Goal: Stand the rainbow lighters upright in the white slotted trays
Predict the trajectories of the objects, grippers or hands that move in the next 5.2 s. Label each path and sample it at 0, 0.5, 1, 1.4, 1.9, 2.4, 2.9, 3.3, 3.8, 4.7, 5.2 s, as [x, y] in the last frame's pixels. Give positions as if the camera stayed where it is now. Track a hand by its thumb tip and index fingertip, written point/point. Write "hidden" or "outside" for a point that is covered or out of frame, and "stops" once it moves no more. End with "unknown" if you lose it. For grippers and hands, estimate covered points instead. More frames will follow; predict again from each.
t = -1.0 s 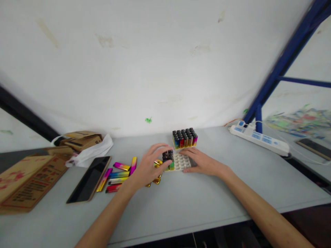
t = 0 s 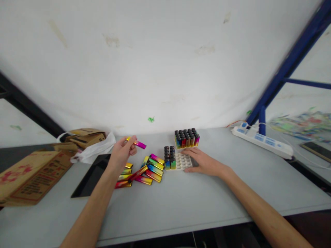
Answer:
pink and gold lighter: [137, 143] [150, 147] [151, 152] [152, 154] [153, 145] [178, 151] [176, 149] [176, 150] [171, 147] stops
pink and gold lighter: [157, 159] [157, 159] [157, 159] [157, 159] [157, 159] [157, 159] [157, 159] [157, 159] [157, 159] [142, 141] [146, 149]
white slotted tray: [179, 161] [179, 161] [179, 161] [179, 161] [179, 161] [180, 160] [180, 160] [179, 161] [175, 157] [172, 157] [169, 158]
left hand: [138, 137]/[135, 142] [155, 147]/[156, 146] [152, 143]/[152, 154] [155, 148]/[153, 157] [157, 141]/[157, 143] [179, 149]/[181, 148] [176, 148]/[177, 148] [183, 149]/[181, 150] [148, 158]/[149, 153] [145, 133]/[147, 136] [150, 142]/[148, 153]
right hand: [185, 173]/[180, 154] [185, 172]/[181, 154] [186, 171]/[181, 151] [183, 174]/[181, 148] [184, 174]/[180, 148] [187, 173]/[182, 146] [187, 172]/[183, 145] [187, 171]/[183, 145] [180, 166]/[181, 145] [179, 167]/[179, 146] [176, 168]/[175, 147]

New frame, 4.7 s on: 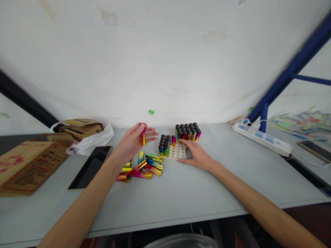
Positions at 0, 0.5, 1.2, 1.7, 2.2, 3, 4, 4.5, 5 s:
pink and gold lighter: [143, 134] [147, 143] [152, 135] [170, 143] stops
red and gold lighter: [137, 169] [137, 169] [137, 169] hidden hidden [141, 155] [136, 136] [141, 144] [142, 143]
left hand: [146, 125]/[148, 129] [151, 135]/[148, 147] [154, 130]/[154, 132] [172, 143]/[173, 141] [173, 142]/[175, 137] [147, 158]/[143, 156] [140, 130]/[141, 137] [145, 136]/[143, 146] [143, 130]/[147, 142]

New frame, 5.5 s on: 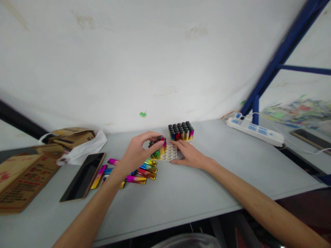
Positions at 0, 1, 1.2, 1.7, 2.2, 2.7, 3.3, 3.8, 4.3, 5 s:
blue and gold lighter: [133, 168] [133, 168] [133, 168] [133, 168] [133, 146] [135, 134] [127, 141] [134, 143] [160, 148] [163, 147]
left hand: [163, 143]/[163, 139] [166, 146]/[166, 146] [166, 147]/[167, 145] [137, 155]/[131, 159] [137, 142]/[134, 143] [137, 131]/[138, 134] [130, 134]/[132, 147] [134, 132]/[140, 142] [163, 150]/[162, 146] [163, 152]/[167, 146]

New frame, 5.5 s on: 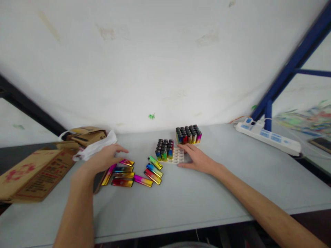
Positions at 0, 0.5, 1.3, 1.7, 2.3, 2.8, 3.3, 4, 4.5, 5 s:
pink and gold lighter: [108, 175] [117, 169] [129, 161] [128, 155] [153, 142] [145, 144] [149, 147] [148, 142] [170, 154] [170, 154]
red and gold lighter: [122, 183] [126, 183] [137, 179] stops
blue and gold lighter: [124, 169] [126, 170] [138, 165] stops
silver and gold lighter: [124, 176] [127, 175] [137, 171] stops
left hand: [127, 155]/[128, 153] [128, 176]/[129, 163] [131, 160]/[129, 152] [133, 152]/[131, 146] [153, 132]/[156, 144] [147, 137]/[148, 148] [152, 140]/[152, 150] [150, 136]/[154, 139] [171, 155]/[172, 152] [171, 157]/[172, 155]

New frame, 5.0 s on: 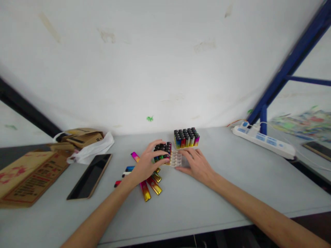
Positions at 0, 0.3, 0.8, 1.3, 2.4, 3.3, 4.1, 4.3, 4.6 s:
pink and gold lighter: [136, 158] [136, 158] [136, 158] [136, 144] [138, 147] [175, 147] stops
left hand: [168, 159]/[169, 157] [168, 160]/[171, 149] [136, 148]/[129, 148] [143, 146]/[140, 143] [140, 140]/[142, 151] [175, 145]/[178, 145] [175, 147]/[178, 148] stops

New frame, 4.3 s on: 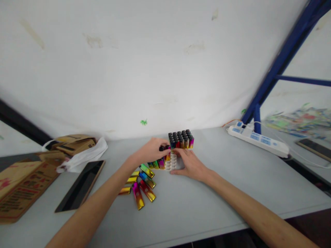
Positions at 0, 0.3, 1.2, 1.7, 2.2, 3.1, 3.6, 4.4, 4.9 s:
red and gold lighter: [125, 191] [125, 191] [125, 191] [125, 191] [119, 192] [130, 153] [131, 154] [167, 155] [165, 154]
left hand: [170, 151]/[172, 152] [170, 150]/[171, 152] [169, 151]/[172, 153] [133, 157]/[133, 156] [115, 197]/[116, 189] [134, 144]/[134, 158] [134, 146]/[138, 152] [168, 153]/[170, 153] [171, 157]/[173, 156]

